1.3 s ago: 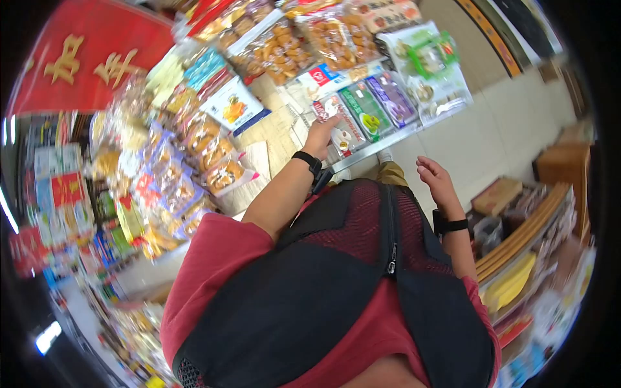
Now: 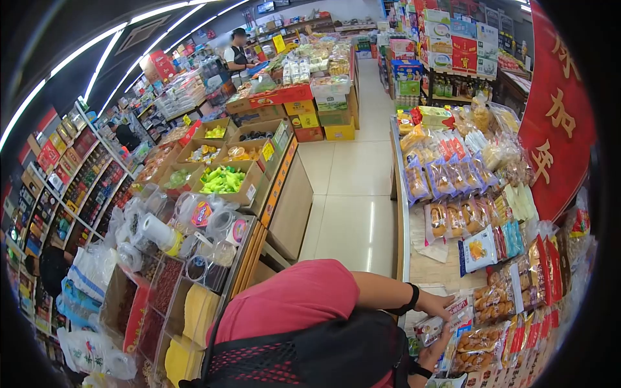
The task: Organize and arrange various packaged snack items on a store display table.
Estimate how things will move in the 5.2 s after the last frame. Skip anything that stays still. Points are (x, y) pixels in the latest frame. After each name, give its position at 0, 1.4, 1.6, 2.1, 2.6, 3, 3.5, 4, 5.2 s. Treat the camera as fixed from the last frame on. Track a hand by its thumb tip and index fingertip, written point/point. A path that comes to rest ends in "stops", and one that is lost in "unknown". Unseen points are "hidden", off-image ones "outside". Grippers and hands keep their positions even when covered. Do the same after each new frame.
stack of red-and-white snack packs: (444, 321) (436, 272) (435, 264) (434, 266) (437, 267) (432, 263) (426, 266) (422, 275) (420, 234)
left hand: (449, 319)/(455, 297) (424, 269)/(438, 250) (423, 263)/(439, 245) (425, 262)/(444, 248) (437, 256)/(447, 252) (430, 253)/(446, 245) (430, 254)/(452, 250) (418, 260)/(438, 258) (419, 216)/(434, 217)
right hand: (450, 322)/(450, 314) (431, 279)/(449, 263) (431, 271)/(448, 254) (432, 270)/(453, 254) (437, 264)/(452, 249) (431, 271)/(448, 256) (427, 272)/(444, 257) (418, 285)/(440, 272) (417, 239)/(437, 229)

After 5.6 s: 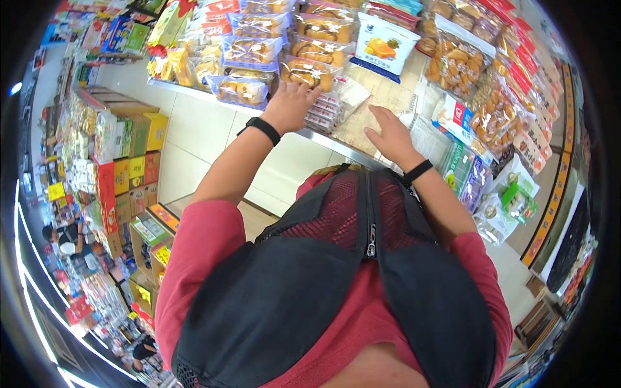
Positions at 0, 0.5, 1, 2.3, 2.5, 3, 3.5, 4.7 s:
stack of red-and-white snack packs: (321, 112) (292, 98) (300, 102) stops
stack of green snack packs: (455, 169) (455, 169) (452, 170) (450, 157) (435, 139) (381, 76) (379, 73) (382, 70)
left hand: (299, 114)/(315, 85) (330, 126)/(339, 111) (449, 158)/(438, 138) (469, 157)/(468, 139) (441, 133)/(440, 121) (321, 116)/(327, 113) (331, 118)/(336, 114) (482, 179)/(475, 175)
right hand: (368, 128)/(372, 104) (431, 180)/(437, 167) (457, 209)/(466, 198) (466, 175)/(466, 143) (449, 152)/(450, 122) (388, 85)/(387, 55) (399, 80)/(403, 58) (479, 246)/(484, 238)

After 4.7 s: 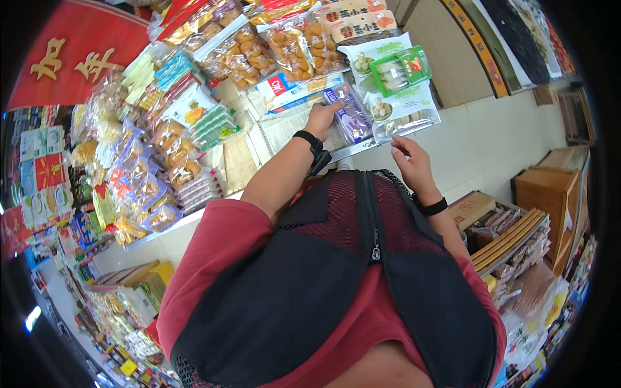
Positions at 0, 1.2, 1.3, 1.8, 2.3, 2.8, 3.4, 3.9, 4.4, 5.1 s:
purple yam cake pack: (349, 113) (234, 160) (227, 159) (208, 159) (208, 160) (228, 147) stops
left hand: (341, 100)/(339, 103) (218, 167)/(223, 152) (210, 175)/(216, 165) (187, 197)/(191, 188) (200, 173)/(192, 158) unknown
right hand: (394, 148)/(395, 136) (245, 164)/(237, 132) (237, 160)/(225, 131) (219, 156)/(199, 141) (259, 149)/(256, 131) (306, 144)/(312, 138) (307, 145)/(313, 142) (305, 115)/(307, 103) unknown

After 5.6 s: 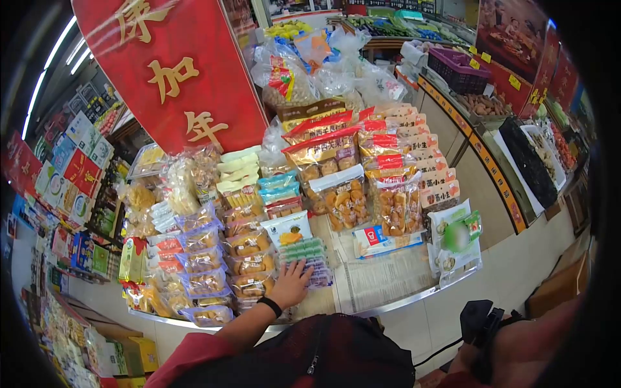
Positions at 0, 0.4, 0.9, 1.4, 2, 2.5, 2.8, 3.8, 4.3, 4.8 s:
purple yam cake pack: (318, 276) (318, 276) (318, 276) (318, 276) (318, 276) (318, 276) (318, 279) (349, 281) (350, 287) (360, 283)

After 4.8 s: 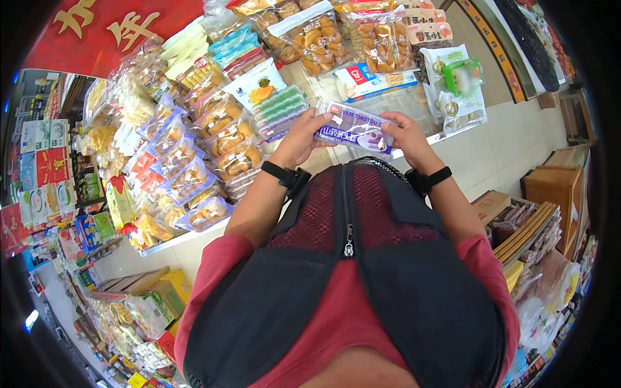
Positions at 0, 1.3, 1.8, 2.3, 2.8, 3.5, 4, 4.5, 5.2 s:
purple yam cake pack: (355, 129) (403, 123) (391, 122) (413, 100) (411, 98) (414, 102) (432, 108) hidden hidden
purple yam cake pack: hidden hidden hidden (355, 117) (344, 121) (358, 121) (384, 122) (418, 102) (417, 101)
purple yam cake pack: (281, 125) (281, 125) (281, 125) (281, 125) (281, 125) (281, 125) (281, 125) (281, 125) (295, 120)
left hand: (331, 114)/(333, 112) (385, 116)/(387, 98) (376, 113)/(377, 104) (328, 108)/(332, 104) (314, 114)/(317, 110) (328, 111)/(332, 108) (361, 106)/(363, 104) (362, 103)/(361, 103) (288, 122)/(279, 113)
right hand: (384, 123)/(379, 116) (426, 124)/(426, 111) (401, 143)/(401, 106) (413, 115)/(422, 93) (411, 113)/(420, 96) (411, 117)/(420, 104) (400, 128)/(401, 102) (416, 119)/(424, 96) (412, 118)/(422, 100)

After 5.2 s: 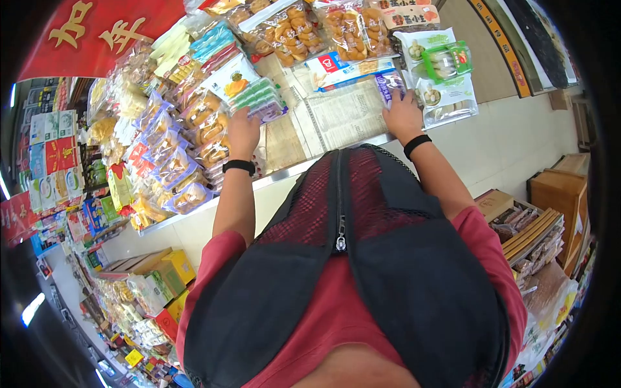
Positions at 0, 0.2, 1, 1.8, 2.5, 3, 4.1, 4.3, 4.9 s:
green snack pack: hidden hidden (263, 111) (263, 111) (263, 111) (263, 111) (270, 109) (291, 111) (370, 111)
purple yam cake pack: (267, 111) (265, 112) (317, 118) (396, 96) (404, 97) (402, 97) (396, 97) stops
left hand: (255, 113)/(248, 105) (255, 119)/(251, 108) (297, 118)/(300, 110) (364, 115)/(364, 100) (396, 108)/(394, 107) (400, 115)/(398, 116) (255, 115)/(257, 110) (274, 110)/(276, 106) (372, 108)/(379, 101)
right hand: (387, 107)/(399, 88) (387, 112)/(391, 92) (357, 116)/(355, 96) (416, 111)/(416, 105) (420, 127)/(421, 118) (414, 128)/(414, 120) (374, 126)/(372, 119) (377, 125)/(374, 119) (402, 130)/(399, 124)

